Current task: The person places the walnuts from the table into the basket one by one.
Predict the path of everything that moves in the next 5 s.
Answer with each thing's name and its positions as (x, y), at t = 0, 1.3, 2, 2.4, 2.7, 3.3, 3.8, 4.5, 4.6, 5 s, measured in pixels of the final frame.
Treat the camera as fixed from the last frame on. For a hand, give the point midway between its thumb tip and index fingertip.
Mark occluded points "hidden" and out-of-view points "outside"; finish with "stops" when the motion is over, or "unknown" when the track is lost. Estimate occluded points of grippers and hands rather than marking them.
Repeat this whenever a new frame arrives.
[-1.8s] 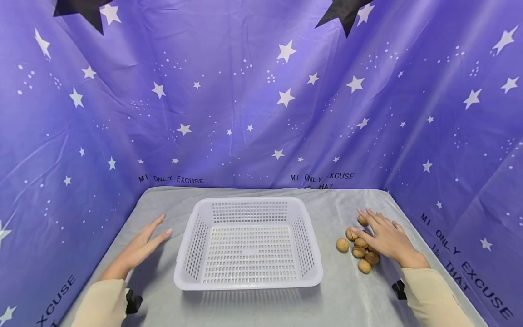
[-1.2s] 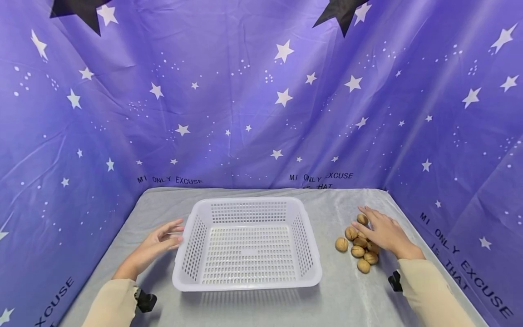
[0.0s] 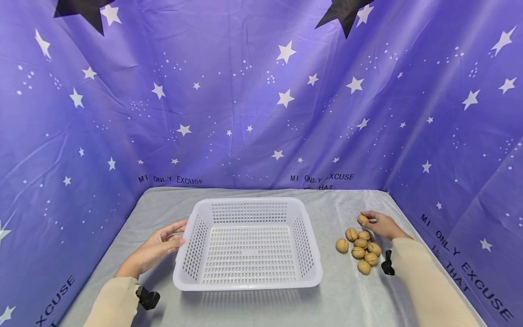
light brown walnut: (363, 220) (326, 192) (270, 194) (244, 208) (228, 222) (222, 229) stops
right hand: (368, 220) (329, 192) (272, 195) (246, 210) (230, 225) (224, 233) (226, 229) (244, 213) (249, 212) (280, 205)

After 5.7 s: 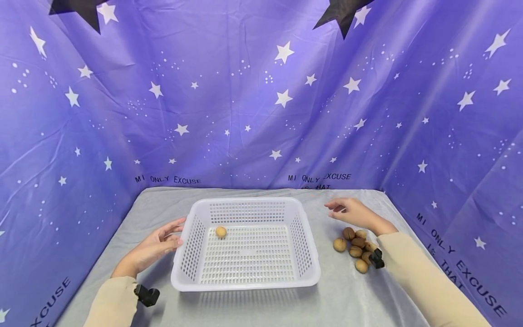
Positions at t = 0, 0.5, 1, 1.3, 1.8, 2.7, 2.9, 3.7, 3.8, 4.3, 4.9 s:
light brown walnut: (348, 233) (348, 233) (348, 233) (348, 229) (339, 215) (295, 199) (281, 202) (244, 221) (240, 224) (236, 229) (236, 231)
right hand: (332, 211) (350, 231) (352, 235) (351, 231) (342, 215) (297, 200) (284, 203) (245, 222) (241, 225) (237, 231) (239, 225)

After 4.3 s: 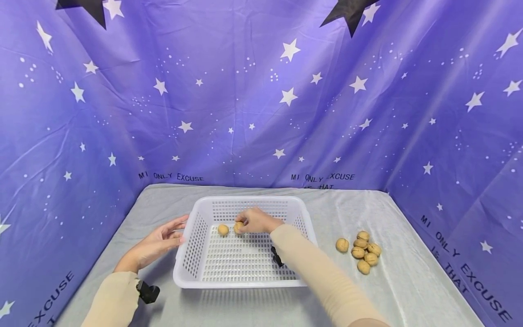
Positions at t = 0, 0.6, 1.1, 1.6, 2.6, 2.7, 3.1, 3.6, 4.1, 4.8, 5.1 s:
light brown walnut: (342, 244) (342, 244) (342, 244) (342, 244) (342, 244) (342, 244) (342, 244) (342, 244) (339, 235) (319, 210) (300, 207)
right hand: (239, 229) (241, 223) (248, 215) (269, 208) (330, 218) (334, 222) (342, 241) (344, 246) (342, 236) (320, 209) (302, 208)

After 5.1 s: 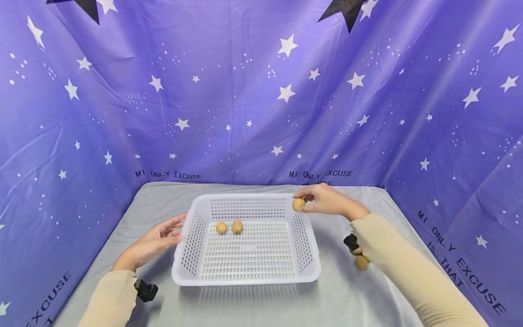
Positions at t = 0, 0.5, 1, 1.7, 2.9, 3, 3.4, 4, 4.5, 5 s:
light brown walnut: (298, 204) (271, 209) (255, 220) (251, 225) stops
right hand: (300, 205) (272, 210) (257, 222) (252, 226) (274, 208) (282, 206) (317, 201) (352, 210) (365, 227) (364, 229)

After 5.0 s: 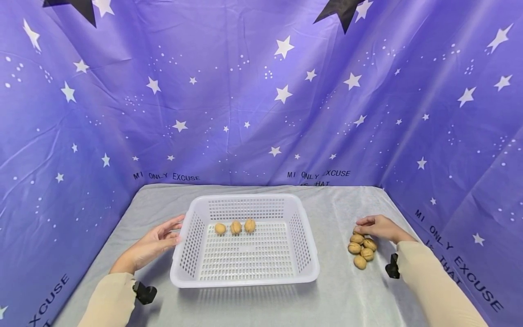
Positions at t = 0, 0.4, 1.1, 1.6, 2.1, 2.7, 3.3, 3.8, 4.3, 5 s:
light brown walnut: (359, 230) (354, 220) (320, 201) (290, 200) (269, 213) (265, 224) stops
right hand: (362, 228) (356, 217) (322, 200) (289, 201) (268, 214) (265, 226) (264, 226) (264, 217) (276, 208) (333, 212)

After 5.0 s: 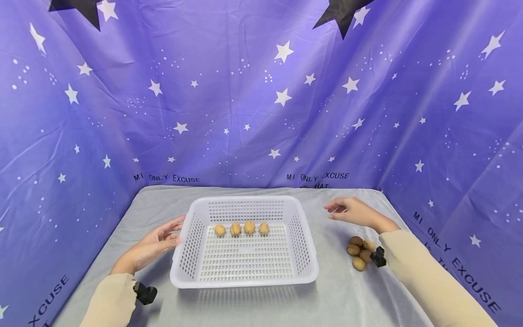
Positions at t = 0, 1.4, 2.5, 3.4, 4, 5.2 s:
light brown walnut: (355, 242) (354, 234) (303, 209) (234, 236) (214, 250) (217, 255)
right hand: (331, 214) (358, 234) (305, 210) (235, 239) (217, 253) (223, 242)

